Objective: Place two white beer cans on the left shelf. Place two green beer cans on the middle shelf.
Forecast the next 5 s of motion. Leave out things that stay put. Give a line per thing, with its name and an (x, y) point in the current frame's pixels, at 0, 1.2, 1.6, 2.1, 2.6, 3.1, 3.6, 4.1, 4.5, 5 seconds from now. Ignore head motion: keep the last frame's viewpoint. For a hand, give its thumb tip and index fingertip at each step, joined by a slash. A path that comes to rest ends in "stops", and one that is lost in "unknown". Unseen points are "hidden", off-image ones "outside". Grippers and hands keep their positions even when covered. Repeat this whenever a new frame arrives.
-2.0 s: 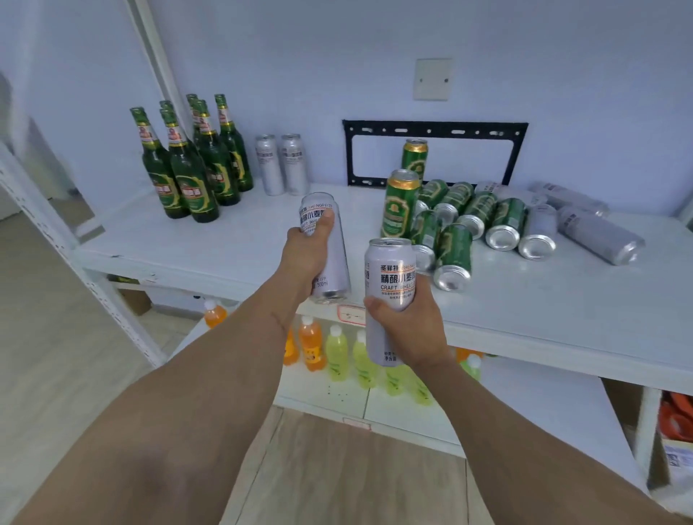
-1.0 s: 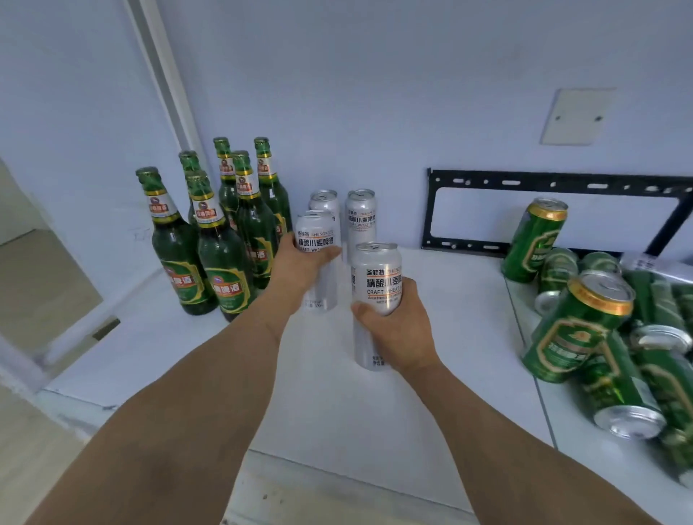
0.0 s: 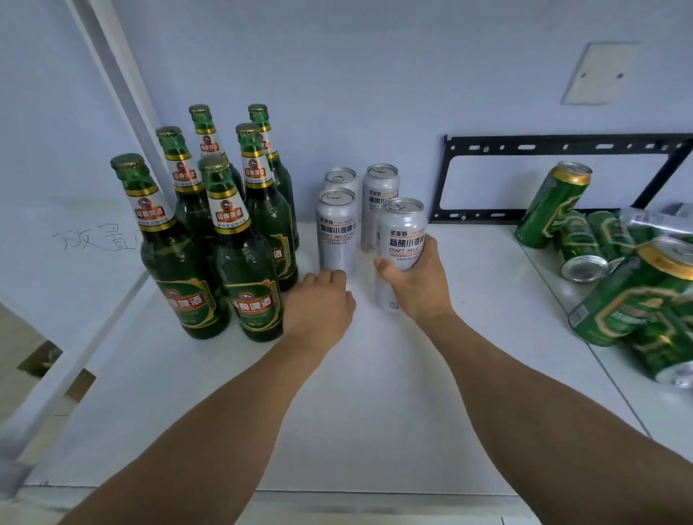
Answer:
white beer can: (398, 253) (378, 238) stops
green beer can: (663, 349) (663, 349) (663, 349) (663, 349) (670, 325) (684, 339) outside (568, 382) (467, 304) (441, 233)
green beer can: outside outside outside outside outside outside outside outside (595, 418) (530, 298)
left hand: (344, 295)/(331, 289) (392, 325)/(388, 319) (557, 371)/(546, 364) outside/(656, 360) outside/(625, 330) outside/(664, 334) outside (643, 375)/(557, 362) (516, 288)/(456, 284) (472, 222)/(437, 218)
right hand: (378, 260)/(404, 243) (441, 317)/(449, 304) (628, 388)/(621, 376) outside outside outside outside outside (576, 434)/(573, 396) (509, 301)/(525, 287)

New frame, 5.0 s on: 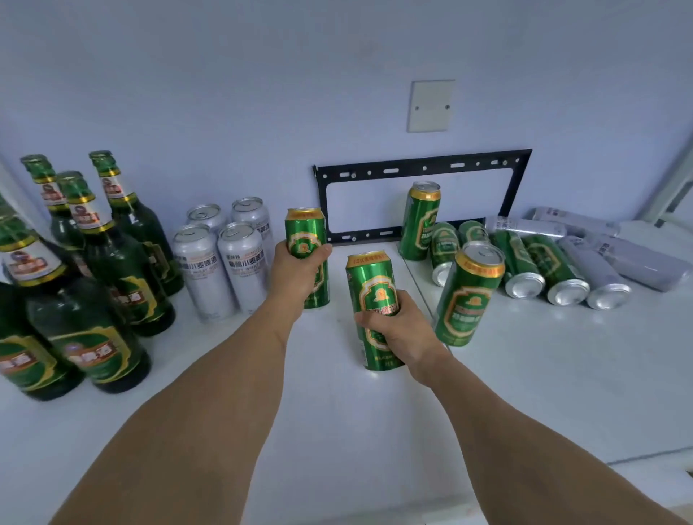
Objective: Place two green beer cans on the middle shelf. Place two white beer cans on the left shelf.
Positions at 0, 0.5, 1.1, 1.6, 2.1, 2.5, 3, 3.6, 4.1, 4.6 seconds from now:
green beer can: (309, 258) (301, 236) stops
green beer can: (377, 311) (360, 271) (356, 255) (345, 238) (344, 230) stops
white beer can: (641, 263) (641, 263) (641, 263) (641, 263) (641, 263) (641, 263) (641, 263) (641, 263) (632, 254) (654, 274)
left hand: (329, 244)/(305, 243) (323, 232)/(296, 221) (315, 271)/(303, 268) (315, 303)/(307, 306) (315, 300)/(307, 300) (335, 321)/(331, 318) (465, 377)/(456, 367) (642, 292)/(608, 272) (603, 249)/(570, 247) (636, 270)/(597, 269)
right hand: (356, 316)/(374, 301) (340, 275)/(356, 262) (336, 263)/(354, 247) (326, 253)/(344, 229) (331, 257)/(351, 240) (366, 331)/(372, 332) (508, 380)/(512, 376) outside (647, 256)/(649, 241) (650, 283)/(664, 271)

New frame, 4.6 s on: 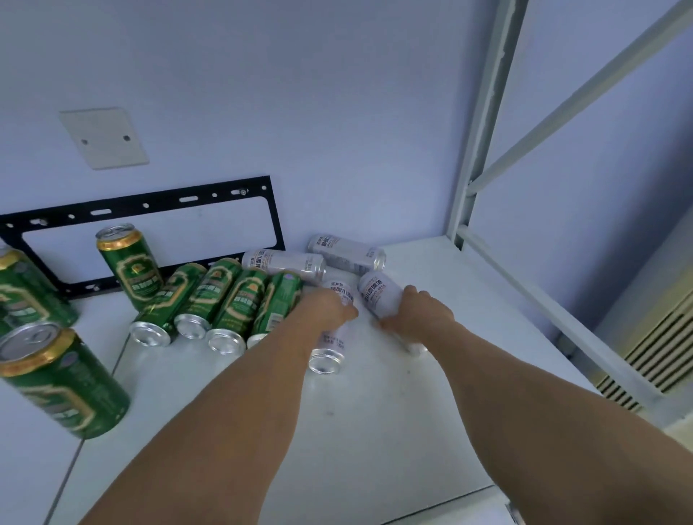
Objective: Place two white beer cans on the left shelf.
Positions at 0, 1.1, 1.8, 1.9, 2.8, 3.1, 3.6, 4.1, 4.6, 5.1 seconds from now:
white beer can: (334, 323) outside outside outside outside outside outside outside outside outside
white beer can: (390, 307) (10, 503) outside outside outside outside stops
left hand: (357, 309)/(334, 307) outside outside outside outside outside outside outside outside (202, 445)/(210, 413)
right hand: (377, 320)/(405, 301) outside/(15, 482) outside outside outside outside outside outside outside (255, 458)/(277, 439)

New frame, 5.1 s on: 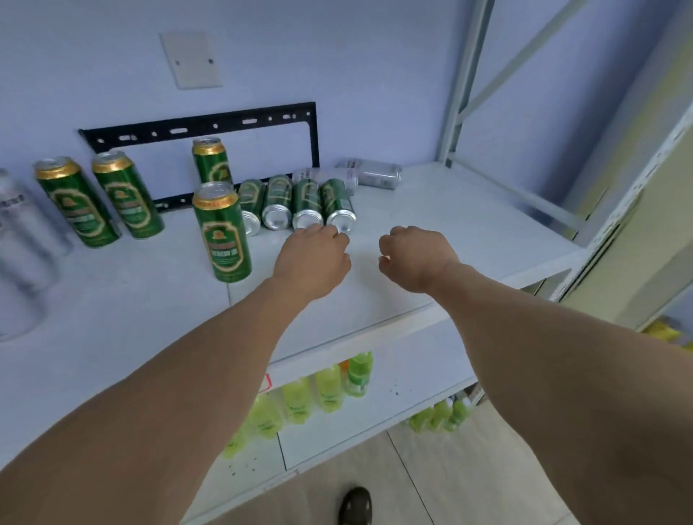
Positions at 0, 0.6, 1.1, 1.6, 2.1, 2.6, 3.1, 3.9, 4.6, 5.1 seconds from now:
white beer can: (325, 178) (325, 178) (330, 186) (359, 190) (380, 173) (344, 202) (205, 247) outside outside outside
white beer can: (372, 173) (372, 173) (369, 169) (409, 184) (435, 201) (416, 254) (329, 305) (9, 365) outside outside
left hand: (347, 248)/(339, 239) (338, 165)/(311, 173) (333, 165)/(304, 172) (379, 168)/(341, 184) (391, 156)/(377, 166) (357, 166)/(347, 188) (208, 194)/(205, 216) outside outside outside
right hand: (383, 250)/(387, 247) (395, 178)/(399, 168) (373, 177)/(377, 164) (407, 193)/(413, 182) (426, 199)/(433, 202) (407, 262)/(405, 251) (308, 317)/(315, 294) outside/(14, 344) outside outside

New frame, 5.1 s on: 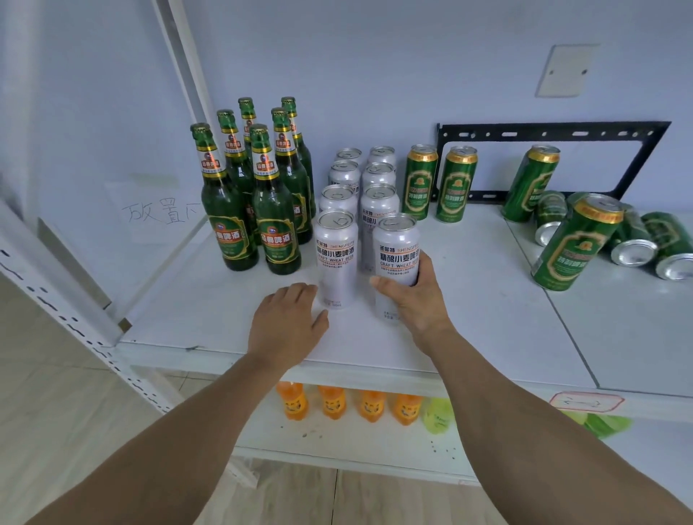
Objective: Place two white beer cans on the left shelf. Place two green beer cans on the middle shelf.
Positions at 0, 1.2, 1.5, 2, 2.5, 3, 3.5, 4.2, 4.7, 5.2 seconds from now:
white beer can: (395, 267) (379, 256) stops
green beer can: (629, 236) (629, 236) (629, 236) (629, 236) (633, 235) (645, 236) outside (564, 243) (466, 209) (434, 203)
green beer can: (670, 245) (670, 245) (670, 245) (660, 244) (659, 261) outside outside (651, 365) (521, 284) (509, 257)
left hand: (321, 317)/(309, 293) (510, 320)/(492, 314) (598, 287)/(584, 259) outside/(671, 220) (648, 207)/(625, 213) (689, 222)/(639, 235) outside (592, 235)/(564, 226) (501, 199)/(470, 189) (453, 202)/(436, 184)
right hand: (371, 281)/(399, 250) (547, 316)/(548, 319) (644, 298)/(640, 294) outside (665, 248)/(687, 245) outside outside (680, 386)/(657, 339) (508, 288)/(519, 262) (490, 260)/(508, 238)

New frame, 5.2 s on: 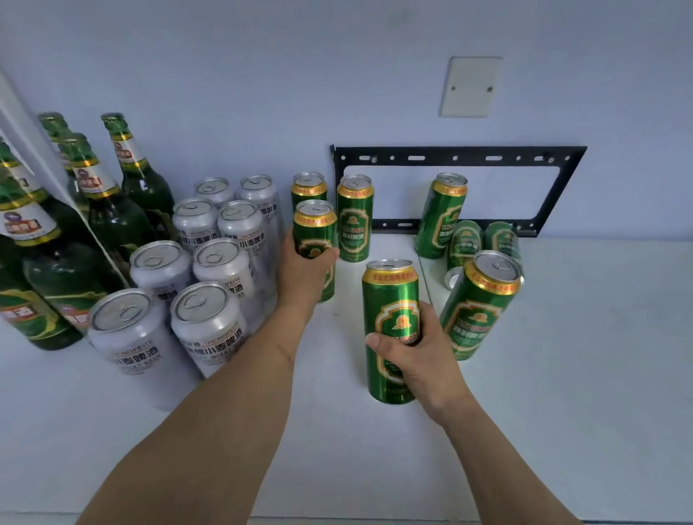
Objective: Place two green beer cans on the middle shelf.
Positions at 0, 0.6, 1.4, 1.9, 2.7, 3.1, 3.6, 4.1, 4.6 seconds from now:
green beer can: (392, 331) (386, 297) (357, 245) (357, 237) stops
green beer can: (478, 305) (478, 305) (478, 305) (478, 305) (473, 301) (449, 303) (430, 324) (310, 402) (296, 389)
green beer can: (502, 240) (502, 240) (502, 240) (502, 240) (501, 257) (497, 259) (510, 285) (394, 318) (366, 293)
left hand: (337, 249)/(316, 227) (327, 294)/(308, 275) (332, 327)/(328, 322) (373, 330)/(367, 322) (509, 317)/(466, 274) (482, 299)/(447, 276) (474, 315)/(421, 290) (346, 411)/(313, 361) (332, 393)/(292, 352)
right hand: (363, 342)/(390, 307) (359, 308)/(384, 274) (335, 265)/(359, 235) (393, 374)/(393, 354) (516, 249)/(524, 259) (487, 238)/(498, 258) (497, 278)/(509, 277) (361, 328)/(400, 291) (335, 311)/(372, 267)

